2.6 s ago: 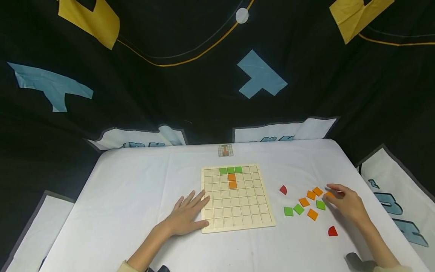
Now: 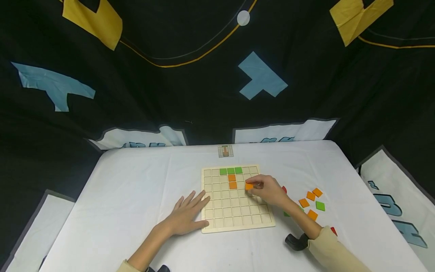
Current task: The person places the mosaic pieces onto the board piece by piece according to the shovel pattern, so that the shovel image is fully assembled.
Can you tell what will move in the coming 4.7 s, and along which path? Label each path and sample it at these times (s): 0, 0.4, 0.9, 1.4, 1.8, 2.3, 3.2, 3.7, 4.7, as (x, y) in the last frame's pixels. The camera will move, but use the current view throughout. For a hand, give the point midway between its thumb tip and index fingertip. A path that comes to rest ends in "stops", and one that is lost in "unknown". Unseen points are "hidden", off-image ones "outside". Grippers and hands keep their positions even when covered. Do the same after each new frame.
orange square tile: (249, 187) (242, 191) (237, 192) (234, 194) stops
orange square tile: (317, 193) (317, 193) (317, 193) (317, 193) (317, 193) (317, 193) (317, 193) (317, 192) (309, 186)
right hand: (242, 186) (233, 191) (230, 192) (227, 193) (227, 193) (229, 193) (277, 184) (308, 190) (303, 187)

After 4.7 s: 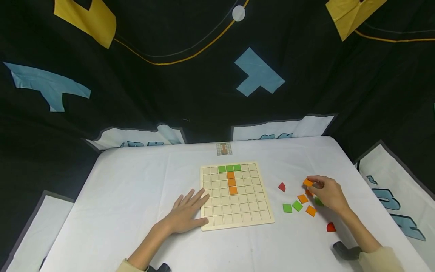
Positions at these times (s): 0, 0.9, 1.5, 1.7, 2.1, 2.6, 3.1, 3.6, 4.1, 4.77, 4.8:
orange square tile: (308, 183) (252, 190) (240, 199) (238, 199) stops
right hand: (301, 184) (247, 190) (233, 197) (232, 197) (230, 197) (229, 197) (228, 198) (241, 193) (284, 183) (302, 192) (302, 192)

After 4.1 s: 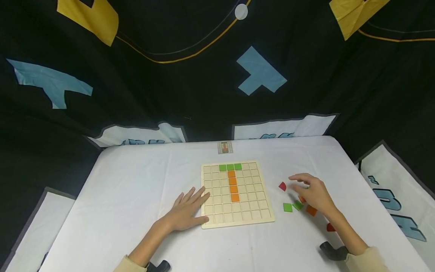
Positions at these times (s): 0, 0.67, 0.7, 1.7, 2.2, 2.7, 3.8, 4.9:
orange square tile: (310, 191) (310, 191) (310, 191) (281, 186) (254, 191) (246, 196) stops
right hand: (285, 182) (303, 192) (303, 192) (274, 186) (247, 190) (239, 195) (244, 195) (295, 197)

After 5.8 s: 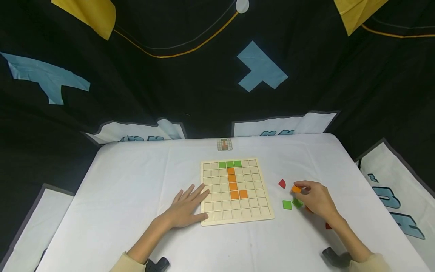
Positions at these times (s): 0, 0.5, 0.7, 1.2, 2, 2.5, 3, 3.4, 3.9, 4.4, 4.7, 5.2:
orange square tile: (296, 190) (266, 186) (254, 187) (231, 195) (224, 197) stops
orange square tile: (308, 209) (308, 209) (308, 209) (308, 209) (308, 209) (308, 209) (308, 209) (309, 209) (310, 208) (311, 207) (311, 207) (300, 200)
right hand: (288, 189) (260, 186) (247, 187) (226, 194) (217, 196) (219, 195) (232, 194) (266, 189) (297, 197) (303, 207) (303, 206) (293, 200)

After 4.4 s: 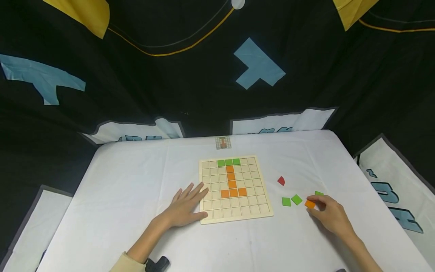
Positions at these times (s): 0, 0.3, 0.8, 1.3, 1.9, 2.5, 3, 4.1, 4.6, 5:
orange square tile: (310, 204) (310, 204) (299, 198) (270, 197) (244, 202) (238, 202) stops
right hand: (302, 204) (302, 203) (292, 197) (263, 197) (237, 201) (231, 201) (228, 202) (253, 197) (289, 199) (291, 201)

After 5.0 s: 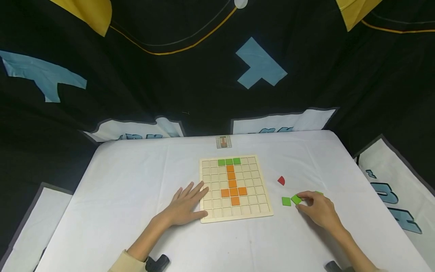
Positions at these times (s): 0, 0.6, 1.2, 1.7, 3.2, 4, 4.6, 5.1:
green square tile: (296, 199) (291, 195) (264, 194) (251, 196) (244, 198) stops
right hand: (291, 201) (287, 196) (260, 194) (248, 196) (240, 196) (239, 199) (242, 199) (266, 198)

